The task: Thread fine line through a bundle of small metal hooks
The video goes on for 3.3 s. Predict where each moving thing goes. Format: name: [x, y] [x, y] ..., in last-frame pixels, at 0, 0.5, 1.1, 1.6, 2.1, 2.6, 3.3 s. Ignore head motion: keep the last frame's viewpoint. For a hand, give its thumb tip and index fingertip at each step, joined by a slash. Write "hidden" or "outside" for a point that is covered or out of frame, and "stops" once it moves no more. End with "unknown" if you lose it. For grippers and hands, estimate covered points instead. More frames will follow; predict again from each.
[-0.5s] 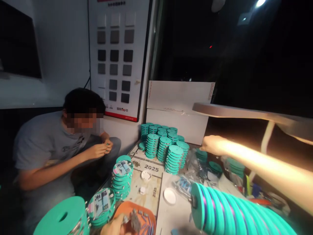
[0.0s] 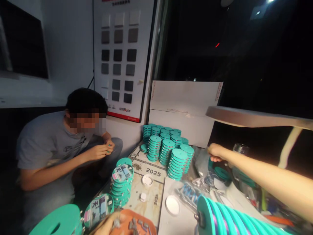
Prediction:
bundle of small metal hooks: hidden [166, 162] [142, 158] hidden hidden hidden hidden
clear plastic bag: [199, 167] [197, 162] [170, 152] [147, 212] [138, 221] [137, 220] [137, 219]

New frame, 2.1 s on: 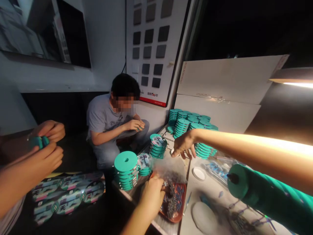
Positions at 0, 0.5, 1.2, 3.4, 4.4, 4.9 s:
right hand: [174, 161]/[178, 161] [178, 163]/[181, 163] [178, 156]/[180, 153] unknown

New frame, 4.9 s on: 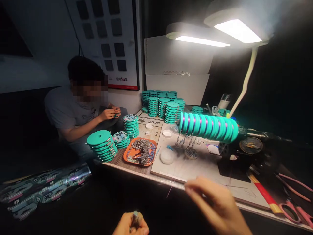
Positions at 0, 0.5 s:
right hand: [188, 189]/[185, 192] [179, 161]/[181, 170]

